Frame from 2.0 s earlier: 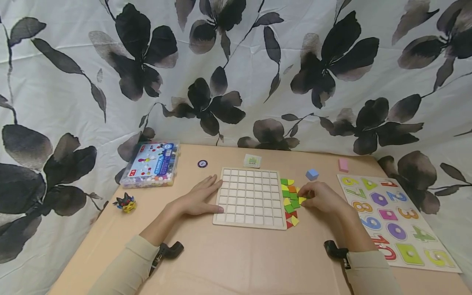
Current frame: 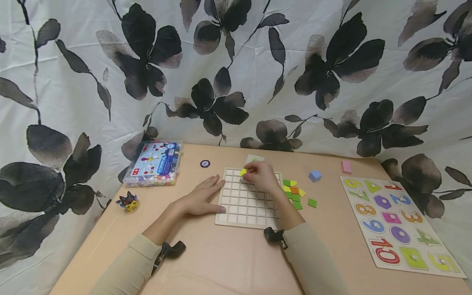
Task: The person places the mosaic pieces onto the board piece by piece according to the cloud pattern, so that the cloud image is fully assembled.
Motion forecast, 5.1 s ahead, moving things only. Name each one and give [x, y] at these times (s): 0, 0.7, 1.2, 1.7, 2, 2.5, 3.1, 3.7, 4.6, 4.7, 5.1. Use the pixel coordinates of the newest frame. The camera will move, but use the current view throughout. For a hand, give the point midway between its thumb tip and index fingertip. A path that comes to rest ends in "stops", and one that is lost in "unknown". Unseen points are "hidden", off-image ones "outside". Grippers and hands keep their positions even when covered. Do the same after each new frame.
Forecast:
right hand: [242, 173] [242, 178] [244, 179] [244, 176] [251, 172] [275, 171] [292, 177] [291, 189] [293, 190] [293, 190] [289, 183]

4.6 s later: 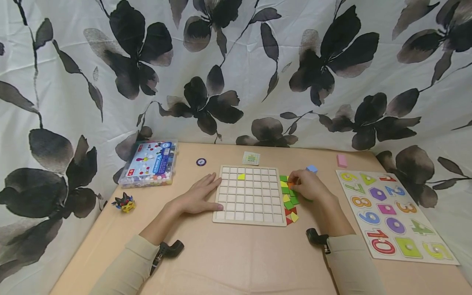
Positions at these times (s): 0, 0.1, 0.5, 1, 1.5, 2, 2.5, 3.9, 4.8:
orange square mosaic piece: [291, 185] [290, 185] [288, 180] [274, 171] [260, 164] [253, 168] [251, 174] stops
right hand: [289, 186] [289, 186] [285, 180] [274, 171] [261, 164] [254, 167] [251, 174] [250, 172] [273, 162]

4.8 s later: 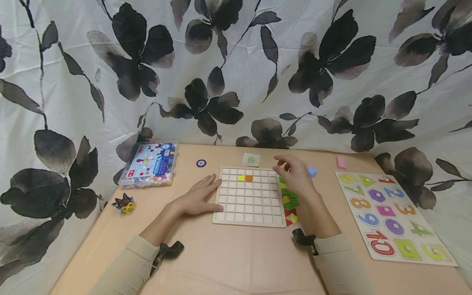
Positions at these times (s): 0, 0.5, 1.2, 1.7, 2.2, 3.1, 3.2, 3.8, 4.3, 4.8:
yellow triangular mosaic piece: [289, 180] [289, 180] [289, 180] [290, 180] [290, 179] [283, 166] [280, 166] [262, 167] [257, 172] [256, 178]
right hand: [273, 163] [285, 167] [288, 179] [288, 180] [287, 181] [280, 167] [278, 167] [262, 166] [257, 170] [255, 175]

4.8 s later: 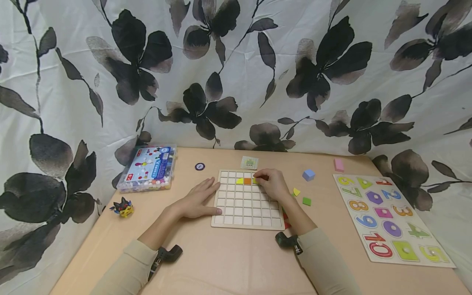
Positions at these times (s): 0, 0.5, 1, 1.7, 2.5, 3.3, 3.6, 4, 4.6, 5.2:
yellow triangular mosaic piece: [296, 192] [296, 192] [296, 192] [296, 192] [296, 192] [296, 192] [296, 192] [295, 190] [296, 191] [281, 179]
right hand: [253, 179] [253, 181] [253, 181] [256, 175] [272, 172] [290, 181] [292, 189] [293, 192] [295, 190] [280, 178]

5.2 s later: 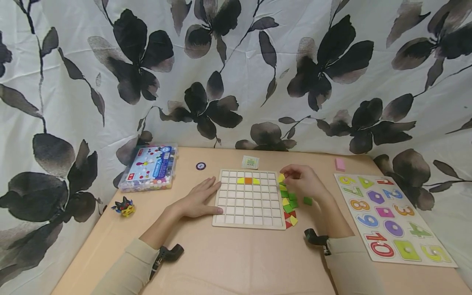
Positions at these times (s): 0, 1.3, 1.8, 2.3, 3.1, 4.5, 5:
yellow triangular mosaic piece: [282, 178] [240, 175] [235, 181] [232, 185] stops
right hand: [281, 178] [238, 176] [233, 182] [231, 187] [231, 187] [267, 165] [276, 169]

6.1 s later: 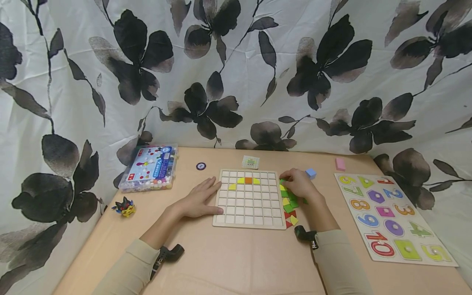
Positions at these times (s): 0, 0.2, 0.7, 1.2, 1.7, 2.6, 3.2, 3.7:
green square mosaic piece: [282, 182] [282, 181] [284, 180] [280, 173] [270, 170] [245, 179] [242, 185] [240, 187]
right hand: [280, 180] [280, 180] [284, 178] [280, 171] [269, 171] [244, 181] [241, 186] [240, 188]

